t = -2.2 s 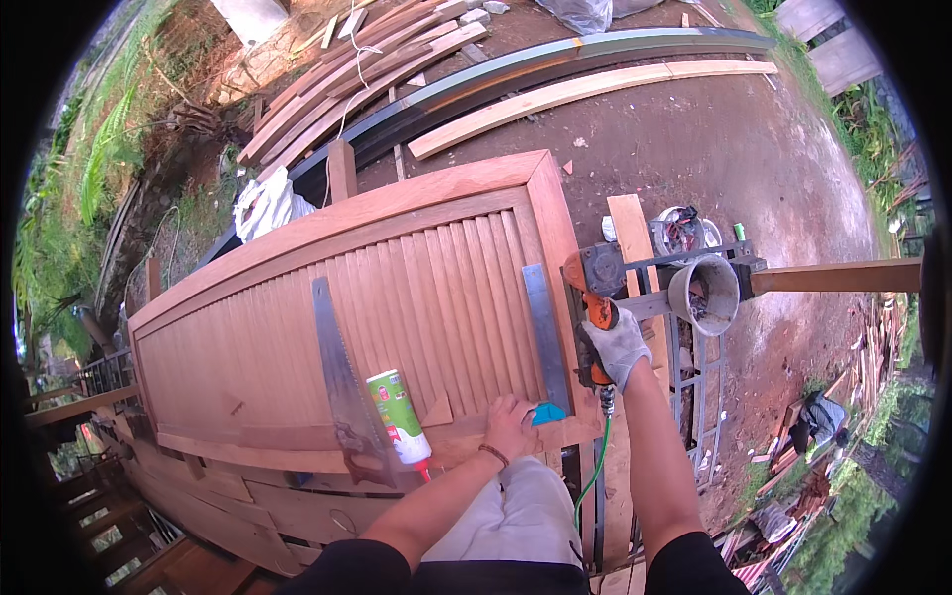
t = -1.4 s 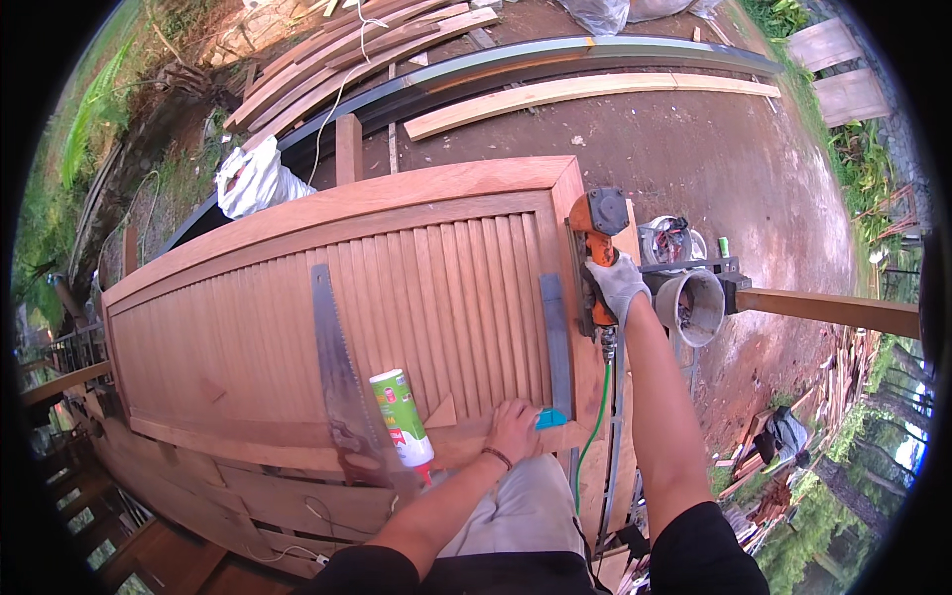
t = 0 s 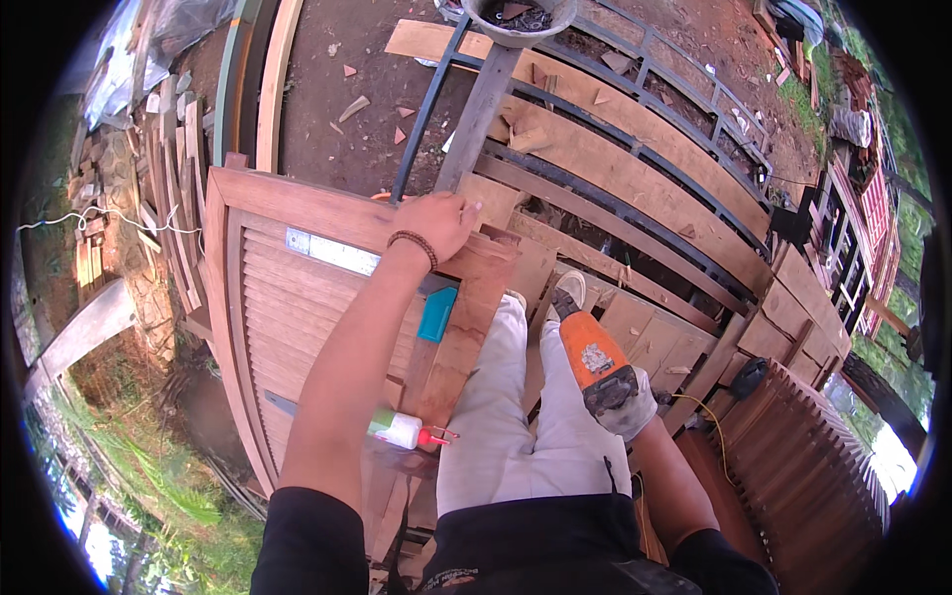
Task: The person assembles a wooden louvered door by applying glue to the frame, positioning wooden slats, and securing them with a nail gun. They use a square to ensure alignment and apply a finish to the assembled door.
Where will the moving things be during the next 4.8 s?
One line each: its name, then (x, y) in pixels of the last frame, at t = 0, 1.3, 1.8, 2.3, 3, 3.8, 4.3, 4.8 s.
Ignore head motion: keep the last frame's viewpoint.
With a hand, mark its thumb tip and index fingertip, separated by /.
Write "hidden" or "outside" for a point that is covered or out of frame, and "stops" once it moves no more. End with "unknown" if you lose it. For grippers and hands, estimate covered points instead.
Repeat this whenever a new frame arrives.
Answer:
orange pneumatic nail gun: (598, 366) (574, 273) (566, 235) (611, 188) (638, 305) hidden hidden hidden
left hand: (473, 205)/(455, 210) (460, 183)/(433, 195) (488, 250)/(465, 211) (421, 467)/(405, 454) (341, 492)/(336, 479) (416, 462)/(413, 449) (405, 451)/(402, 440) (409, 457)/(405, 446)
right hand: (587, 400)/(589, 363) (583, 276)/(579, 255) (576, 236)/(584, 217) (611, 208)/(618, 187) (620, 296)/(628, 288) (480, 408)/(472, 393) (482, 404)/(476, 400) (461, 401)/(460, 397)

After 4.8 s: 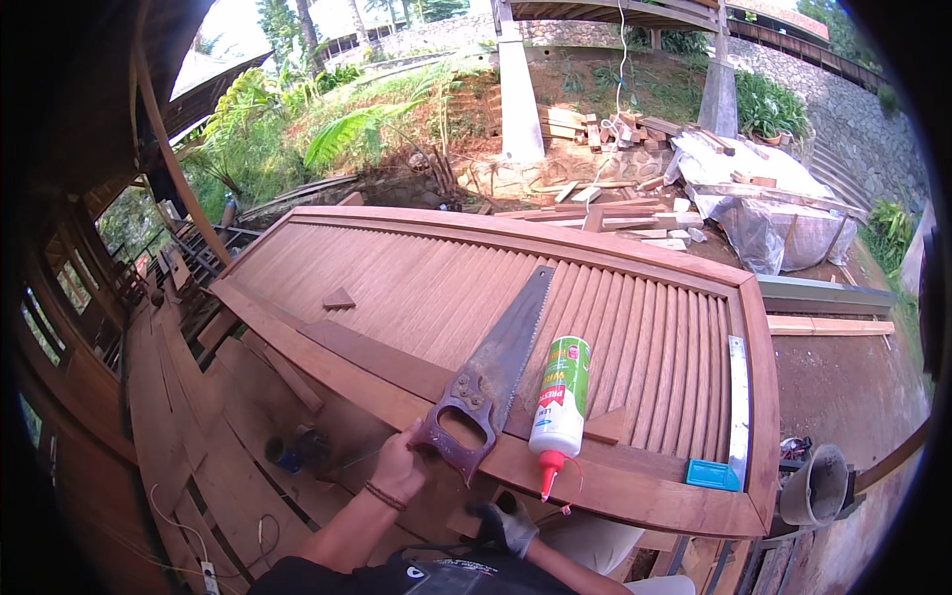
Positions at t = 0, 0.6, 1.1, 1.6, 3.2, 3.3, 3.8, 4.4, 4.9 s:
orange pneumatic nail gun: hidden hidden hidden hidden outside outside outside outside (704, 591)
left hand: (417, 419)/(434, 419) (424, 424)/(437, 423) (416, 427)/(433, 427) (541, 436)/(553, 402) (735, 487)/(764, 478) (734, 485)/(763, 474) (726, 502)/(761, 483) (724, 505)/(762, 485) (737, 503)/(756, 489)
right hand: (477, 507)/(470, 505) (473, 526)/(467, 522) (483, 521)/(477, 517) (562, 534)/(547, 522) outside outside outside outside (680, 583)/(703, 570)

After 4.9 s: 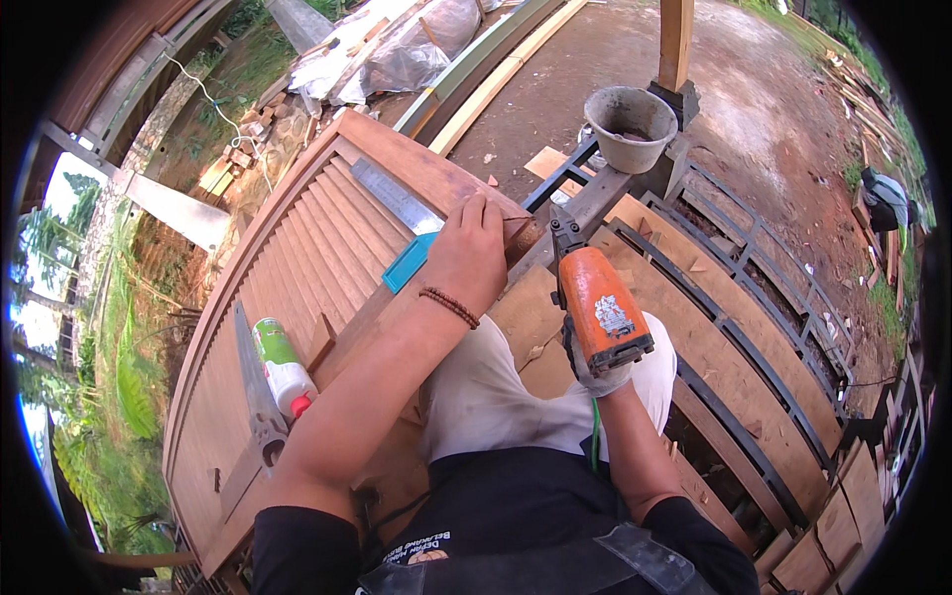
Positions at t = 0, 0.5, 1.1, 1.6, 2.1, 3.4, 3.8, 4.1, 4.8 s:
orange pneumatic nail gun: (598, 305) (577, 325) (575, 325) (578, 322) (574, 323) (752, 314) (680, 447) (663, 497) (640, 497)
left hand: (491, 236)/(490, 208) (490, 250)/(493, 207) (489, 246)/(494, 206) (489, 247)/(491, 209) (489, 248)/(491, 208) (494, 251)/(491, 216) (514, 253)/(487, 228) (724, 499)/(750, 419) (630, 256)/(628, 224)
right hand: (577, 324)/(578, 293) (557, 334)/(553, 313) (553, 335)/(549, 313) (574, 327)/(556, 315) (551, 337)/(547, 315) (716, 344)/(724, 333) (681, 468)/(703, 451) (665, 482)/(680, 473) (648, 482)/(657, 479)

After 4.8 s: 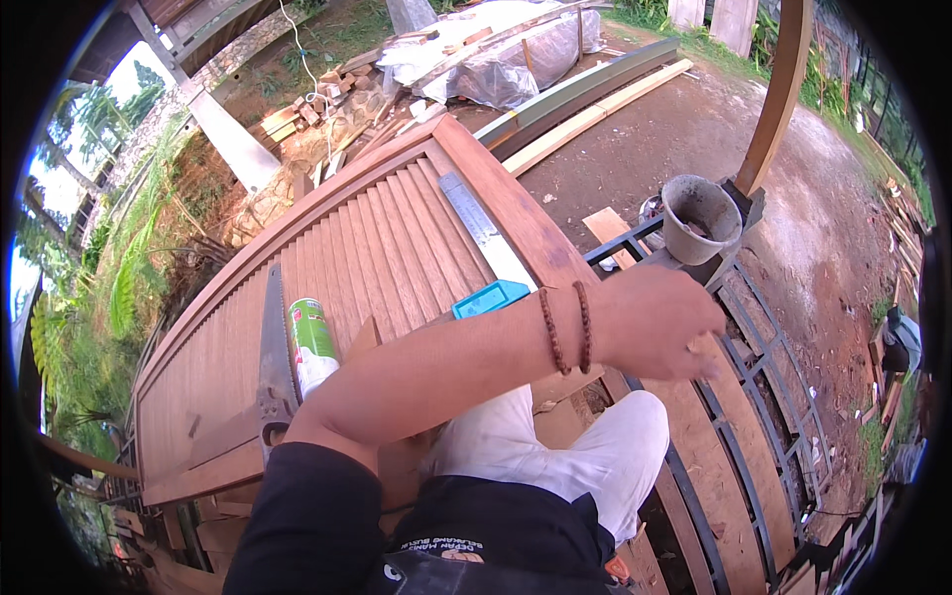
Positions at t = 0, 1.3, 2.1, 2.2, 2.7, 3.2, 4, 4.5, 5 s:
green and white glue bottle: (314, 347) (314, 347) (327, 393) (365, 420) (664, 413) (670, 315) (656, 331) (670, 348) (689, 361)
left hand: (689, 370)/(691, 336) (608, 277)/(599, 257) (337, 409)/(336, 383) (363, 459)/(368, 405) (427, 468)/(433, 407) (443, 443)/(424, 367) (433, 442)/(423, 367) (430, 438)/(422, 367) (425, 438)/(419, 366)
right hand: (606, 550)/(614, 550) (606, 509)/(622, 489) (464, 559)/(488, 535) (423, 526)/(450, 491) (628, 440)/(670, 414) (655, 323)/(693, 311) (634, 342)/(678, 331) (661, 358)/(692, 348) (679, 373)/(704, 361)

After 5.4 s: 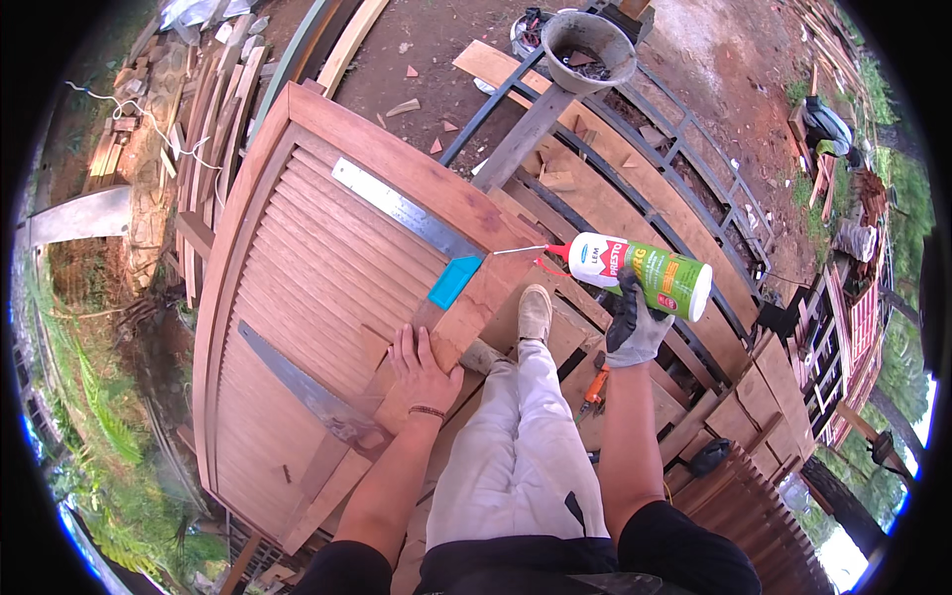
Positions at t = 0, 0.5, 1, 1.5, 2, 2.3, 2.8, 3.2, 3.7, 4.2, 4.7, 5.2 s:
green and white glue bottle: (637, 275) (635, 298) (426, 401) (479, 424) (480, 416) (487, 421) (490, 401) (505, 326) (458, 196) (301, 27) (288, 24) (282, 28)
left hand: (451, 366)/(421, 327) (466, 374)/(427, 334) (434, 425)/(395, 398) (475, 435)/(449, 409) (480, 427)/(450, 401) (489, 432)/(458, 406) (480, 403)/(463, 384) (464, 357)/(461, 335) (457, 392)/(430, 373) (467, 393)/(426, 370) stops
right hand: (629, 283)/(646, 269) (654, 291)/(630, 277) (514, 361)/(514, 343) (522, 295)/(508, 254) (555, 285)/(551, 245) (587, 289)/(595, 255) (556, 362)/(556, 333) (526, 334)/(502, 313) (464, 196)/(454, 171) (293, 50)/(312, 11) (284, 40)/(293, 8) (278, 45)/(289, 11)

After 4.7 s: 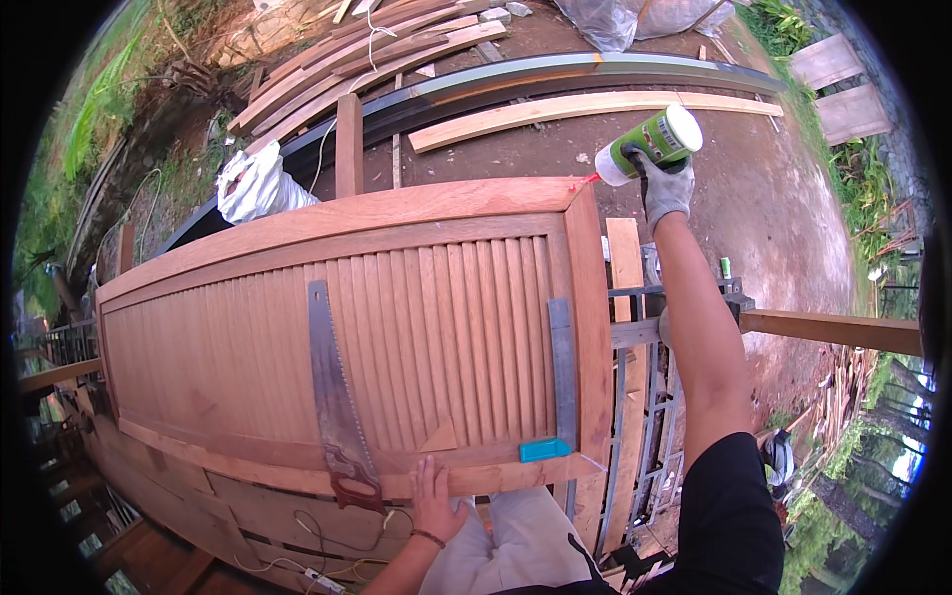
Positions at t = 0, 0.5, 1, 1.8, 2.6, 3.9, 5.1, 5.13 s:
green and white glue bottle: (647, 146) (644, 147) (637, 149) (622, 156) (613, 165) (644, 140) (634, 145) (633, 145)
right hand: (633, 154)/(660, 140) (630, 155)/(660, 142) (622, 160)/(653, 145) (606, 169)/(641, 152) (602, 179)/(637, 161) (633, 148)/(665, 133) (623, 157)/(658, 137) (622, 157)/(657, 137)

